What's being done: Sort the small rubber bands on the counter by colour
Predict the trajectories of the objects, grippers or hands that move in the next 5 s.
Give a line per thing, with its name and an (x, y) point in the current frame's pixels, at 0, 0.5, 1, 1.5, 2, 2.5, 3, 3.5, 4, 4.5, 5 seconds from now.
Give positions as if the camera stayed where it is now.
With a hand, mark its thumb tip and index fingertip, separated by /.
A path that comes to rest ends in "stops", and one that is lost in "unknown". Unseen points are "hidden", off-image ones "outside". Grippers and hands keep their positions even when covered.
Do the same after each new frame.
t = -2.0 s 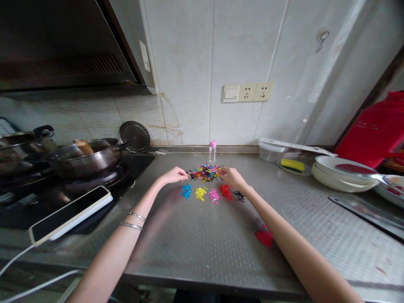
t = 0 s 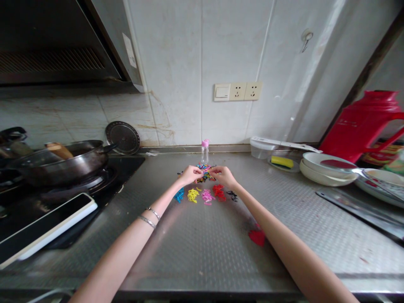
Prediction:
yellow rubber band: (206, 173) (206, 173) (207, 173) (204, 178) (194, 188) hidden hidden hidden hidden hidden hidden
yellow rubber band: hidden hidden hidden hidden hidden hidden (196, 180) (195, 180) (194, 188) hidden hidden
left hand: (205, 176)/(204, 177) (204, 175)/(205, 170) (203, 178)/(202, 179) (192, 186)/(192, 186) (193, 180)/(192, 180) (195, 183)/(196, 184) (196, 182)/(196, 183) (194, 181)/(196, 182) (193, 190)/(194, 191) (194, 187)/(194, 187) (194, 187)/(194, 188)
right hand: (211, 173)/(209, 174) (210, 172)/(208, 173) (210, 172)/(209, 173) (206, 179)/(203, 180) (198, 191)/(194, 191) (217, 173)/(215, 173) (217, 178)/(215, 179) (215, 180)/(216, 181) (215, 180)/(215, 180) stops

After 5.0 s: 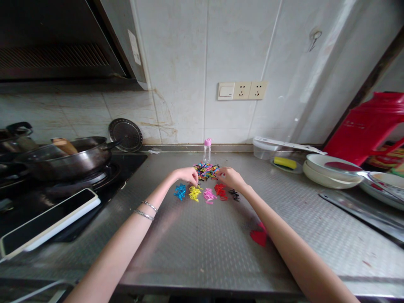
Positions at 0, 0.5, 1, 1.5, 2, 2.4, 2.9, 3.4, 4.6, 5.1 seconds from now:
black rubber band: hidden (210, 175) (224, 172) (226, 175) (226, 179) hidden hidden hidden hidden hidden
left hand: (196, 186)/(196, 186) (208, 179)/(208, 179) (204, 179)/(205, 178) (200, 180)/(201, 180) (199, 180)/(201, 180) (199, 179)/(200, 180) (206, 176)/(206, 177) (209, 175)/(209, 175) (182, 174)/(182, 177) (185, 176)/(185, 179)
right hand: (218, 176)/(217, 177) (213, 176)/(212, 177) (225, 172)/(224, 174) (229, 176)/(227, 175) (228, 178)/(225, 178) (229, 175)/(225, 175) (217, 176)/(214, 174) (216, 174)/(215, 176) (216, 179)/(215, 178) (218, 176)/(218, 178)

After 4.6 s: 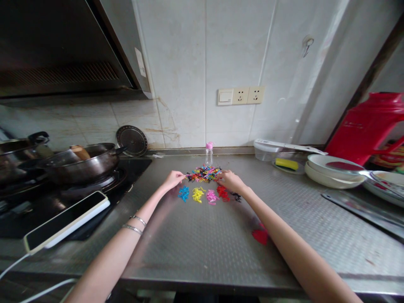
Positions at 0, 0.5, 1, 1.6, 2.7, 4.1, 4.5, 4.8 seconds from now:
red rubber band: (218, 178) (218, 178) (224, 183) hidden hidden hidden hidden hidden
black rubber band: hidden hidden hidden hidden hidden (209, 177) (231, 176) (231, 179)
left hand: (185, 176)/(186, 180) (189, 179)/(188, 181) (190, 181)/(190, 182) (189, 179)/(189, 181) (191, 181)/(190, 182) (200, 183)/(200, 183) (185, 179)/(185, 179) (188, 181)/(187, 182)
right hand: (219, 181)/(217, 180) (221, 178)/(220, 180) (227, 184)/(224, 186) (221, 180)/(221, 181) (235, 177)/(233, 177) (211, 180)/(210, 181) (233, 176)/(231, 176) (236, 178)/(230, 178)

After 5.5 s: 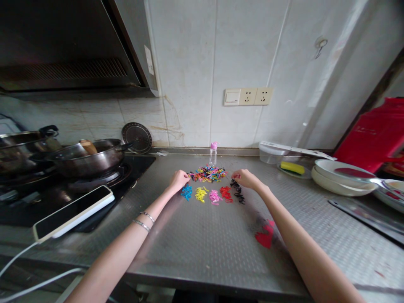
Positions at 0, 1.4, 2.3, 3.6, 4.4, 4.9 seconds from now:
black rubber band: (191, 178) (232, 182) hidden hidden hidden hidden
left hand: (190, 178)/(189, 181) (231, 183)/(231, 185) (190, 175)/(191, 176) stops
right hand: (237, 179)/(232, 179) (241, 173)/(238, 173) (229, 175)/(225, 170) (227, 175)/(225, 176) stops

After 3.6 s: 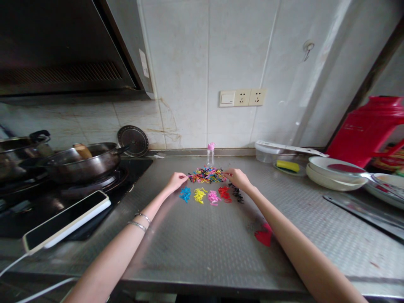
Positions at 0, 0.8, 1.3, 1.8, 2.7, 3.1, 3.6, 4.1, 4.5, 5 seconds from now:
left hand: (189, 178)/(189, 180) (189, 177)/(189, 180) (188, 177)/(189, 180) (189, 177)/(188, 180) (189, 177)/(188, 180) (188, 176)/(188, 181) (188, 176)/(188, 181) (188, 176)/(189, 180) (188, 176)/(189, 178) (198, 181)/(199, 181)

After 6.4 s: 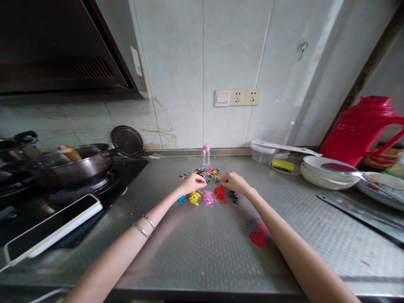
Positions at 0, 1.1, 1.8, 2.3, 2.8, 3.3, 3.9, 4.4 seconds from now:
black rubber band: hidden hidden hidden (189, 181) (193, 177) (226, 184) hidden hidden
left hand: (206, 185)/(207, 186) (188, 179)/(189, 180) (191, 183)/(190, 184) (189, 181)/(190, 183) (194, 177)/(195, 179) (225, 185)/(227, 187) (195, 169)/(196, 170) (179, 176)/(181, 177)
right hand: (222, 184)/(221, 184) (216, 182)/(214, 183) (217, 182)/(214, 183) (222, 178)/(219, 179) (224, 175)/(222, 176) (227, 175)/(225, 176) (226, 176)/(224, 177) (221, 180)/(219, 176)

